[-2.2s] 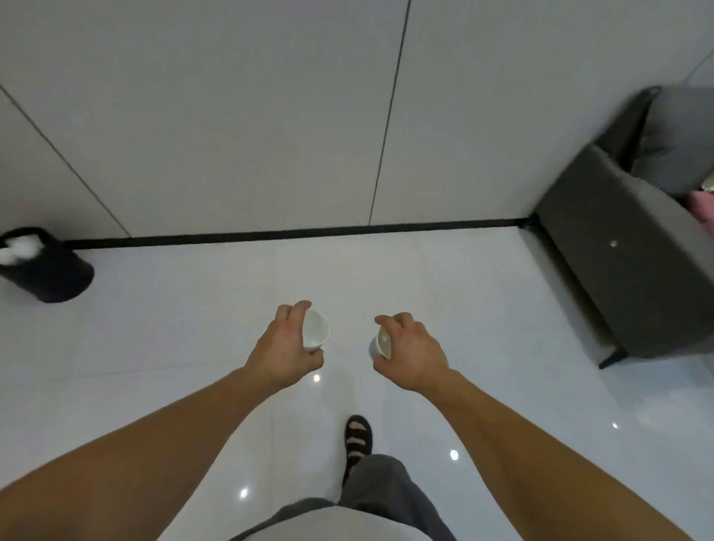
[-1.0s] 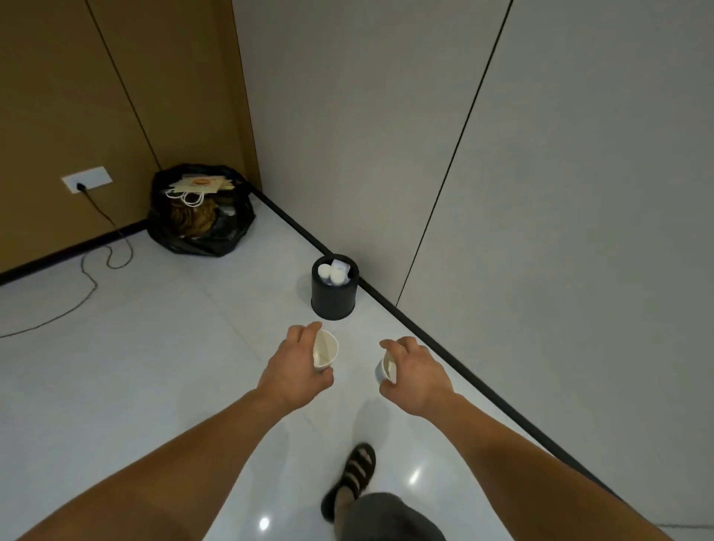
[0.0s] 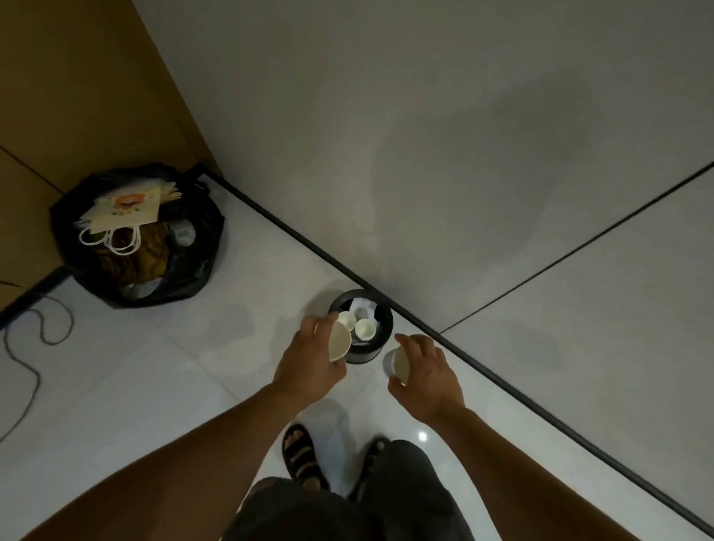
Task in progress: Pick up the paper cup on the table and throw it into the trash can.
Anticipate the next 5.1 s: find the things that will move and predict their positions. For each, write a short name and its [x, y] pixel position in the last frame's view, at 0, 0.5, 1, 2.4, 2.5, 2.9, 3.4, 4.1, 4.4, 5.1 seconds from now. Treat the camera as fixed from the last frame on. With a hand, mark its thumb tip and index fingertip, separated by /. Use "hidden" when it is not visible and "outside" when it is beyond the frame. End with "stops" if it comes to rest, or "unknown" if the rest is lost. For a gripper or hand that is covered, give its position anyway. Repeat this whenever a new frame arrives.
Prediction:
white paper cup: [338, 341] [354, 304] [347, 325] stops
white paper cup: [398, 364] [373, 319] [361, 330] hidden hidden hidden hidden hidden hidden hidden
left hand: [345, 359]/[333, 311] [358, 318]/[357, 289] [350, 338]/[354, 313] outside outside outside unknown
right hand: [386, 379]/[397, 334] [365, 326]/[377, 304] [353, 337]/[365, 315] outside outside unknown

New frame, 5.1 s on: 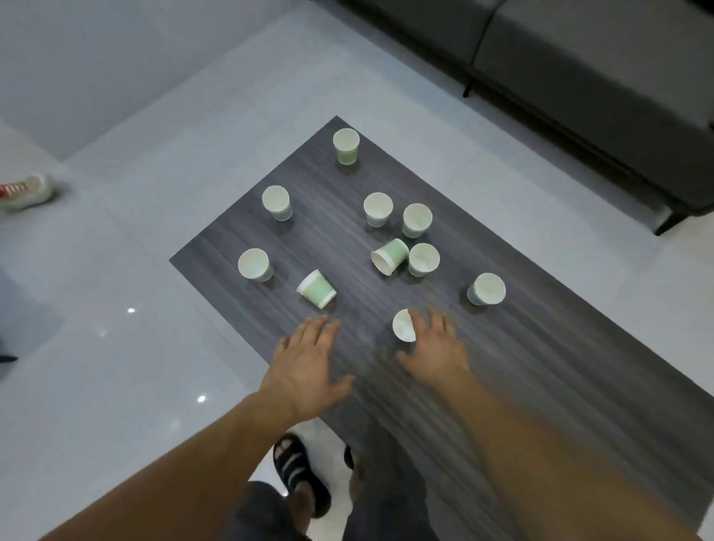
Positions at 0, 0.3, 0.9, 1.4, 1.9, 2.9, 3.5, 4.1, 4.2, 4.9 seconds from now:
pale blue paper cup: [405, 326] [399, 324] [406, 323] [369, 341] [182, 492] hidden hidden hidden hidden hidden
pale blue paper cup: [486, 290] [486, 290] [486, 290] [439, 320] [269, 417] hidden hidden hidden hidden hidden
left hand: [354, 372]/[337, 314] [371, 351]/[361, 305] [416, 336]/[403, 295] [381, 354]/[366, 319] [206, 515]/[143, 463] unknown
right hand: [399, 352]/[414, 307] [403, 341]/[405, 306] [427, 312]/[440, 290] [436, 326]/[442, 303] [268, 434]/[256, 391] unknown

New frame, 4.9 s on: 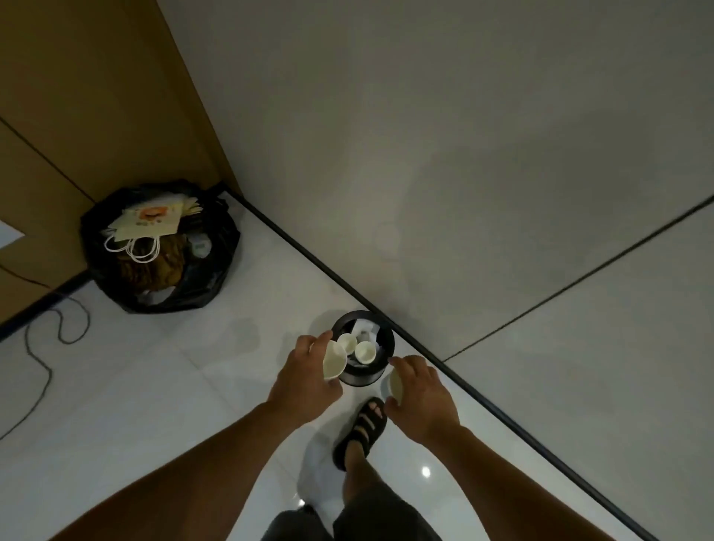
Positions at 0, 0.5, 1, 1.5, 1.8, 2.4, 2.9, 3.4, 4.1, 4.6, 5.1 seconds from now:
pale blue paper cup: [334, 360] [354, 327] [353, 342] [353, 340] [353, 340] hidden hidden hidden hidden hidden hidden
pale blue paper cup: [395, 385] [373, 341] [366, 348] [368, 346] [368, 346] hidden hidden hidden hidden hidden hidden
left hand: [341, 382]/[328, 330] [361, 337]/[351, 311] [357, 355]/[352, 328] [357, 346]/[351, 319] [367, 332]/[362, 308] [434, 418]/[461, 378] outside unknown
right hand: [380, 398]/[391, 355] [366, 347]/[375, 325] [360, 351]/[371, 333] [360, 355]/[375, 328] [381, 345]/[402, 320] [454, 491]/[517, 509] unknown

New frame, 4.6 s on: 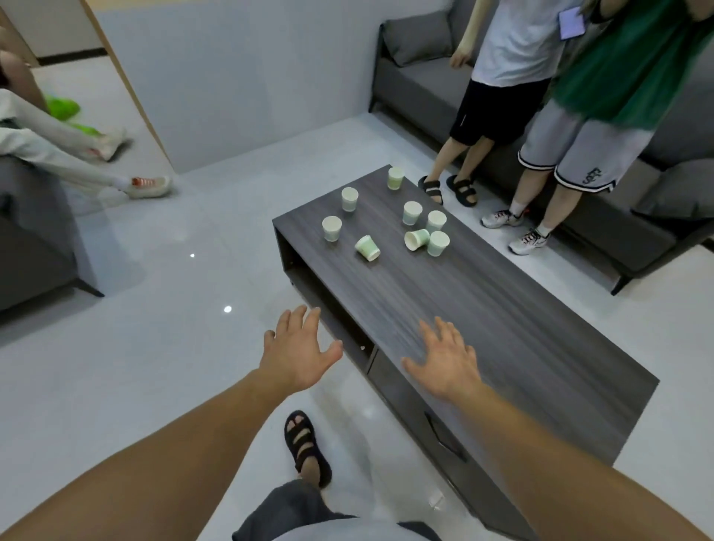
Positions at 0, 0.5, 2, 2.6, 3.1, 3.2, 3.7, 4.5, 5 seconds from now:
green and white paper cup: [367, 248] [367, 248] [303, 245] [245, 234] [175, 306] [162, 342] outside hidden hidden
white paper cup: [331, 229] [331, 229] [331, 229] [278, 214] [200, 263] [183, 289] outside hidden hidden
left hand: [337, 338]/[314, 304] [336, 232]/[320, 214] [312, 228]/[298, 223] [255, 221]/[231, 214] [195, 289]/[143, 300] [182, 322]/[124, 342] outside unknown
right hand: [402, 355]/[425, 317] [374, 262]/[395, 239] [330, 236]/[326, 212] [279, 218]/[268, 201] [212, 267]/[173, 259] [197, 291]/[151, 289] outside unknown

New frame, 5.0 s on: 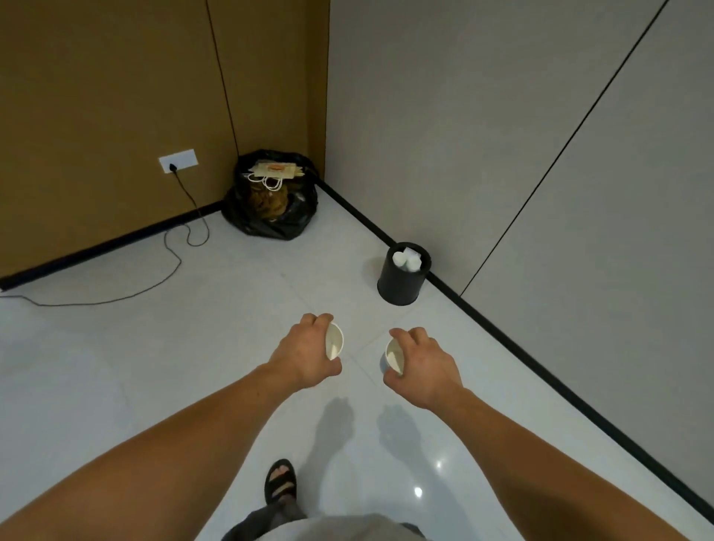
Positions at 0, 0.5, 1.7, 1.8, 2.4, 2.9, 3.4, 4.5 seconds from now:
green and white paper cup: [334, 341] [380, 222] [412, 230] [410, 240] [409, 240] [409, 240] hidden hidden
white paper cup: [394, 356] [417, 253] [422, 239] [421, 248] [413, 260] [413, 260] hidden hidden
left hand: [341, 361]/[329, 314] [382, 238]/[380, 210] [413, 241]/[415, 230] [410, 251]/[412, 240] [406, 265]/[407, 253] [412, 240]/[409, 231] [442, 203]/[446, 198] [535, 416]/[582, 432]
right hand: [386, 369]/[393, 328] [406, 259]/[421, 240] [416, 240]/[428, 236] [414, 249]/[426, 244] [404, 267]/[416, 255] [415, 253]/[429, 240] [448, 223]/[472, 221] [469, 460]/[505, 537]

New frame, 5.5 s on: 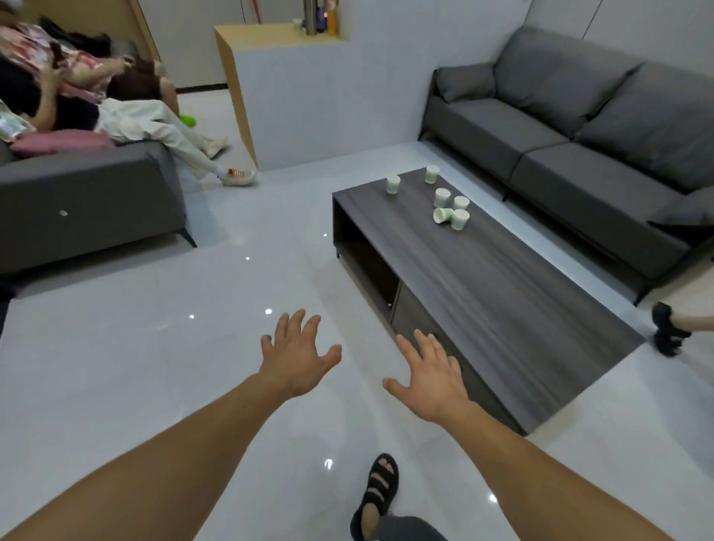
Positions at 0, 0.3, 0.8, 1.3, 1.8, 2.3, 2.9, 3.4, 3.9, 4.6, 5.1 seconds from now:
green and white paper cup: [443, 215] [443, 215] [443, 215] [443, 215] [443, 215] [431, 187] [409, 193] [389, 181] [316, 176] [250, 277] outside
pale blue paper cup: [460, 220] [460, 220] [460, 220] [460, 220] [460, 220] [460, 220] [458, 219] [408, 196] [343, 173] [266, 250] [270, 504]
left hand: [337, 343]/[314, 313] [354, 266]/[333, 247] [371, 187]/[361, 176] [401, 166]/[394, 160] [414, 185]/[409, 181] [419, 187]/[415, 179] [414, 192]/[412, 183] [395, 180]/[388, 170] [323, 179]/[306, 164] [269, 271]/[225, 277] outside
right hand: [384, 376]/[402, 331] [397, 292]/[411, 261] [410, 216]/[425, 198] [428, 201]/[437, 186] [438, 209]/[433, 198] [430, 181]/[436, 178] [449, 216]/[466, 212] [406, 195]/[409, 187] [343, 175]/[336, 161] [276, 249]/[241, 246] [292, 492]/outside

